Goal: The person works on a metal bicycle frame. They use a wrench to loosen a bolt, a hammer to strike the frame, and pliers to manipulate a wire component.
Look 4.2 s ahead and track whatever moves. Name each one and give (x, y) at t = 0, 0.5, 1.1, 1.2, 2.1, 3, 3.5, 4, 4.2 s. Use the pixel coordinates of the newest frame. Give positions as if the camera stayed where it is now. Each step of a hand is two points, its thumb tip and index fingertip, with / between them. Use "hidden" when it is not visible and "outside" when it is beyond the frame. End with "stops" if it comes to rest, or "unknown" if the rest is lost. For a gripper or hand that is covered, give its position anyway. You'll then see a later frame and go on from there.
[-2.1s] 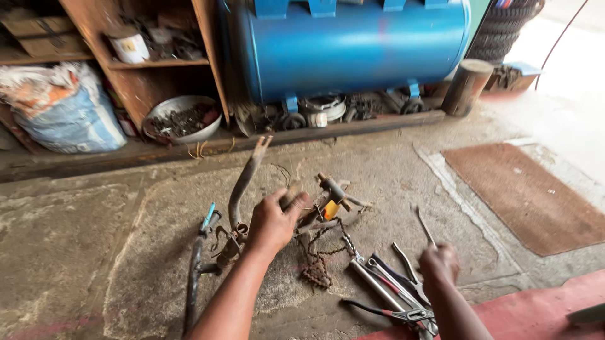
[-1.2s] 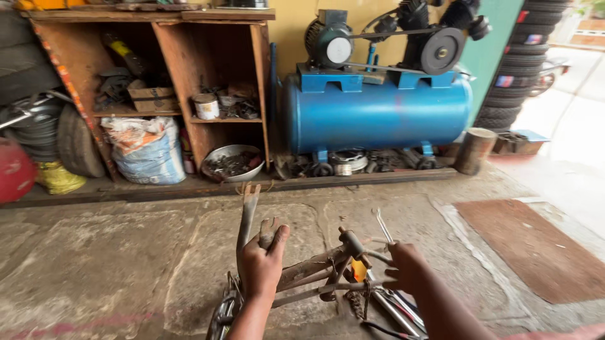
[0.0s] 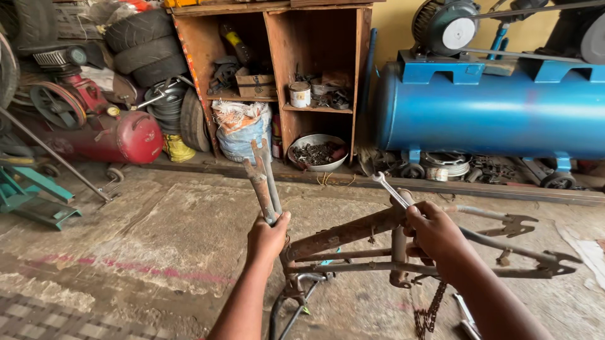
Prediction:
rusty bicycle frame: (350, 241) (327, 237) (327, 228) (327, 226) (328, 230) (314, 230) (312, 226) (319, 228) (322, 229)
small silver wrench: (395, 194) (371, 194) (376, 186) (381, 181) (384, 184) (345, 211) (329, 220) (333, 226) (339, 235)
left hand: (287, 213)/(279, 218) (277, 219)/(270, 222) (278, 230)/(280, 223) (279, 231)/(283, 223) (277, 232)/(279, 226) (289, 248)/(297, 239) (294, 250)/(301, 248) (303, 257)/(311, 250) (306, 256)/(314, 248)
right hand: (409, 211)/(405, 218) (386, 205)/(385, 213) (392, 194)/(390, 200) (394, 190)/(394, 198) (402, 191)/(398, 195) (343, 204)/(344, 208) (328, 211)/(328, 217) (333, 217)/(335, 217) (341, 222)/(339, 224)

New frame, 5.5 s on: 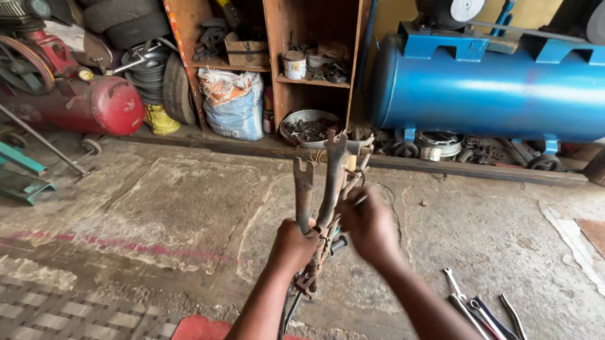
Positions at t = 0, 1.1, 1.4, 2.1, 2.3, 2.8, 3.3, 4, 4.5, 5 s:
small silver wrench: (352, 208) (360, 220) (355, 214) (354, 218) (355, 221) (346, 217) (350, 228) (336, 238) (337, 238) (343, 244)
left hand: (317, 230)/(318, 228) (325, 240)/(318, 251) (323, 249)/(316, 254) (318, 251)/(315, 231) (317, 250)/(317, 233) (317, 254)/(313, 248) (313, 247)/(310, 243) (316, 253)/(312, 249) stops
right hand: (343, 202)/(347, 201) (369, 207)/(365, 204) (360, 202)/(356, 199) (361, 214)/(362, 213) (358, 212)/(361, 209) (345, 214)/(347, 210) (354, 226)/(348, 228) (331, 240)/(337, 245) (331, 240)/(337, 242) (334, 245)/(341, 236)

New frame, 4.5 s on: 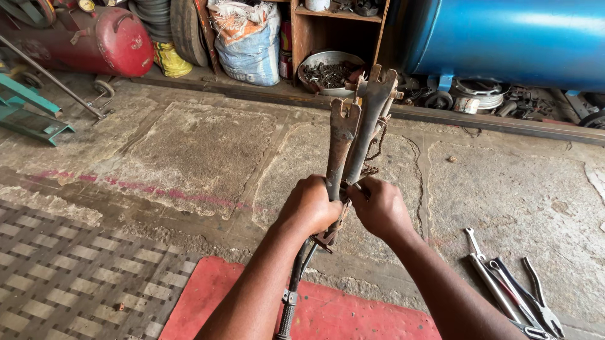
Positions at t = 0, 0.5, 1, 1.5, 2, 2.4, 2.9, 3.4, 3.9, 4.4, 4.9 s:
small silver wrench: (357, 188) (364, 194) (364, 196) (363, 194) (366, 194) (377, 203) (391, 214) (404, 226) (382, 185) (361, 208) (356, 205)
left hand: (335, 206)/(329, 201) (335, 204)/(331, 200) (336, 204)/(332, 203) (337, 203)/(333, 200) (338, 203)/(334, 200) (339, 202)/(333, 199) (337, 201)/(333, 198) (337, 205)/(331, 200) (335, 201)/(330, 190) stops
right hand: (350, 189)/(357, 192) (354, 195)/(362, 186) (354, 200)/(364, 190) (354, 193)/(361, 186) (351, 194)/(359, 188) (353, 186)/(352, 193) (355, 187)/(355, 192) (376, 183)/(372, 178) (407, 169)/(400, 167) (383, 220)/(378, 212) (375, 217)/(372, 211)

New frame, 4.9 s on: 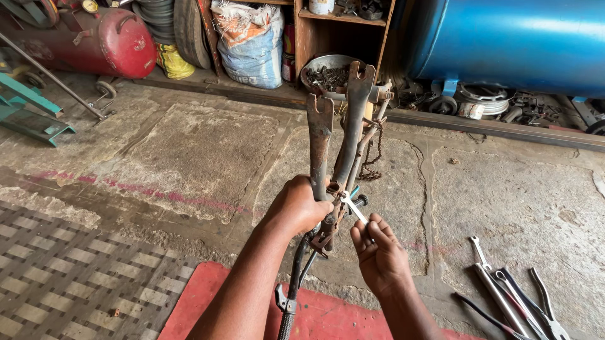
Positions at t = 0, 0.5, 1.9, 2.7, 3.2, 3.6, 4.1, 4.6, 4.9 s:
rusty bicycle frame: (344, 170) (344, 171) (351, 163) (352, 162) (351, 162) (353, 161) (354, 157) (361, 152) (359, 153)
small silver wrench: (356, 211) (358, 211) (364, 196) (344, 207) (355, 186) (349, 194) (341, 202) (353, 195) (360, 197)
left hand: (331, 207)/(327, 192) (331, 209)/(324, 196) (337, 107)/(321, 140) (333, 111)/(324, 131) (335, 112)/(328, 135) (341, 112)/(331, 124) (341, 113)/(332, 125) (337, 111)/(328, 129) (335, 113)/(325, 132)
right hand: (375, 224)/(372, 218) (370, 226)/(375, 211) (378, 211)/(373, 204) (354, 220)/(352, 220) (374, 179)/(378, 178) (336, 216)/(334, 224) (335, 207)/(331, 210) (337, 192)/(340, 202) (336, 195)/(346, 193)

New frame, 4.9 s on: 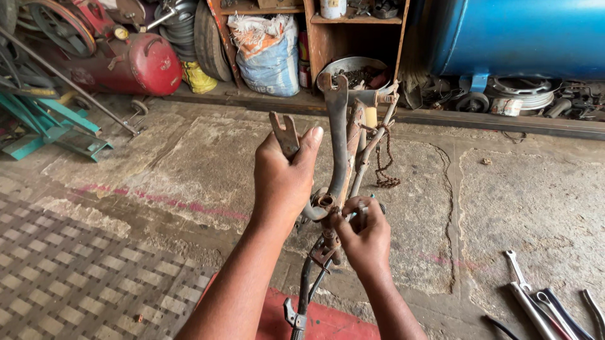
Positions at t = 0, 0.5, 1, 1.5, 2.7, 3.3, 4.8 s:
left hand: (318, 133)/(309, 153) (322, 135)/(312, 152) (325, 133)/(318, 137) (332, 134)/(324, 143) (328, 139)/(321, 138) (329, 137)/(321, 136) (316, 139)/(343, 159)
right hand: (335, 214)/(347, 211) (341, 217)/(346, 211) (339, 215)/(348, 214) (347, 224)/(351, 214) (335, 226)/(342, 215) (335, 222)/(344, 216) (301, 128)/(363, 61)

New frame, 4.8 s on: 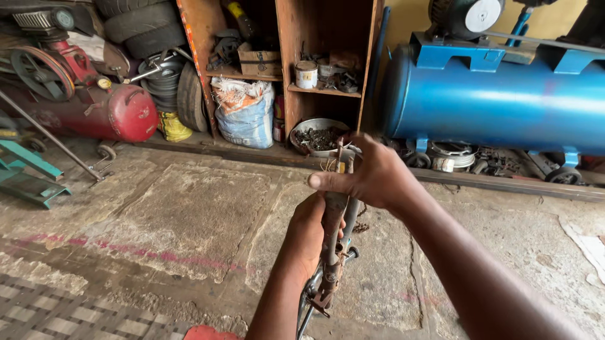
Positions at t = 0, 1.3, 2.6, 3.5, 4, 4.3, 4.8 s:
steel claw hammer: outside outside outside (475, 331) (465, 272) (438, 245) (384, 279)
red and black handled pliers: outside outside outside (502, 336) (446, 291) (443, 287) (443, 287)
short silver open-end wrench: (471, 303) (471, 303) (471, 303) (459, 283) (444, 260) stops
left hand: (320, 192)/(341, 208) (337, 251)/(331, 242) (316, 261)/(306, 245) (314, 246)/(313, 253) (321, 248)/(321, 251) (320, 246)/(322, 251) (326, 248)/(323, 244)
right hand: (315, 184)/(355, 135) (319, 171)/(317, 199) (402, 304)/(409, 296) (456, 315)/(460, 329) (465, 279)/(455, 278) (428, 268)/(420, 254) (373, 281)/(369, 284)

